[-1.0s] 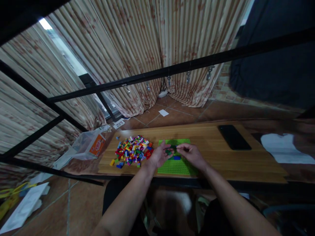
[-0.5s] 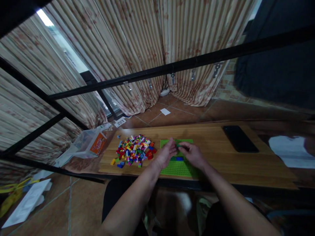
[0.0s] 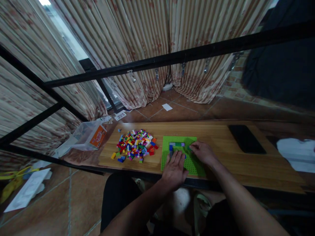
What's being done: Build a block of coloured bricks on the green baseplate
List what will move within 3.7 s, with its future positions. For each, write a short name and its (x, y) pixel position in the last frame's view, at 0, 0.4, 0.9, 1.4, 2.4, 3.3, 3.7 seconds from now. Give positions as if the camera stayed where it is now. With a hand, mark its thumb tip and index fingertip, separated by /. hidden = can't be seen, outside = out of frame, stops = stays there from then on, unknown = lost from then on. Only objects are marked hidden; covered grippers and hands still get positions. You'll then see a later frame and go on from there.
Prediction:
dark green brick: (190, 148) (187, 149) (184, 148) (182, 149) stops
left hand: (187, 172)/(185, 156) (194, 179)/(185, 157) (190, 169)/(186, 155) (182, 155)/(180, 144) (185, 157)/(184, 150) (185, 157)/(185, 151) (174, 152)/(176, 144)
right hand: (190, 146)/(189, 148) (189, 150)/(189, 148) (183, 149)/(186, 147) (185, 148)/(183, 146) (185, 147)/(184, 146) (185, 148)/(185, 146) (191, 140)/(189, 141)

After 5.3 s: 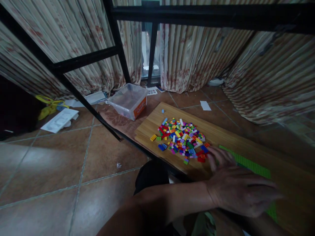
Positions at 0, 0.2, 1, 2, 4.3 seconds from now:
left hand: (269, 200)/(278, 199) (267, 196)/(278, 194) (250, 177)/(256, 175) (251, 178)/(263, 178) (256, 179)/(271, 181)

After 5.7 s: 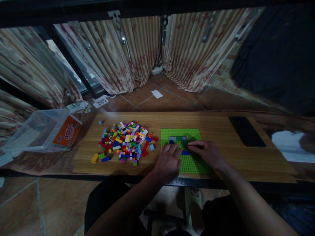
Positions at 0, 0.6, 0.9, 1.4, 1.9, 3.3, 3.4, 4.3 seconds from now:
left hand: (181, 161)/(183, 150) (185, 165)/(185, 151) (186, 166)/(186, 150) (190, 165)/(188, 152) (191, 163)/(189, 153) stops

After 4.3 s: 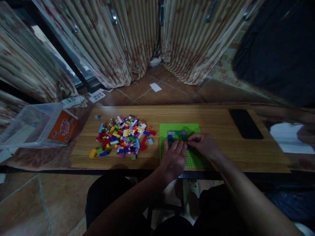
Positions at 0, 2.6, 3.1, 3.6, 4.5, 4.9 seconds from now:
small white brick: hidden hidden hidden hidden (147, 125) (141, 132)
right hand: (188, 142)/(188, 142) (145, 138)/(142, 132) (116, 146)/(113, 146) (136, 125)/(136, 126) (146, 125)/(148, 124) (138, 135)/(140, 134)

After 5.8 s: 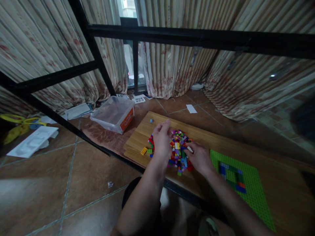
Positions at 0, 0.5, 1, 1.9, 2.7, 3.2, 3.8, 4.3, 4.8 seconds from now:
yellow rectangular brick: (144, 151) (144, 151) (139, 152) (253, 166) (242, 170) (234, 169) (244, 165) (237, 169) (229, 169)
small lime green brick: hidden (124, 124) (119, 125) (183, 144) hidden hidden hidden hidden hidden
left hand: (171, 120)/(168, 128) (120, 120)/(123, 122) (116, 120)/(120, 122) (185, 147)/(188, 145) (201, 151)/(201, 150) (220, 176)/(222, 167) (221, 177)/(222, 167) (221, 178)/(222, 169) (220, 178)/(222, 170)
right hand: (185, 149)/(183, 146) (155, 152)/(151, 150) (140, 152)/(138, 152) (251, 165)/(247, 163) (242, 173)/(238, 171) (236, 171)/(231, 170) (247, 169)/(241, 162) (240, 171)/(233, 168) (233, 169)/(228, 170)

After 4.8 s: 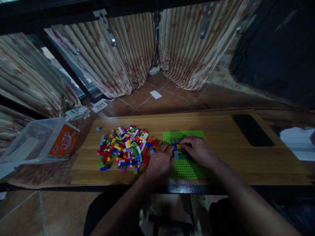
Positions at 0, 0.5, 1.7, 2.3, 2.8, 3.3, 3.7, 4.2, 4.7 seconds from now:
left hand: (173, 158)/(175, 149) (176, 158)/(175, 147) (184, 161)/(180, 146) (184, 161)/(181, 148) (188, 162)/(182, 148) (181, 153)/(180, 143) (175, 144)/(174, 143) stops
right hand: (182, 144)/(179, 147) (188, 142)/(187, 143) (186, 142)/(187, 143) (185, 142)/(185, 143) (185, 142)/(184, 145) stops

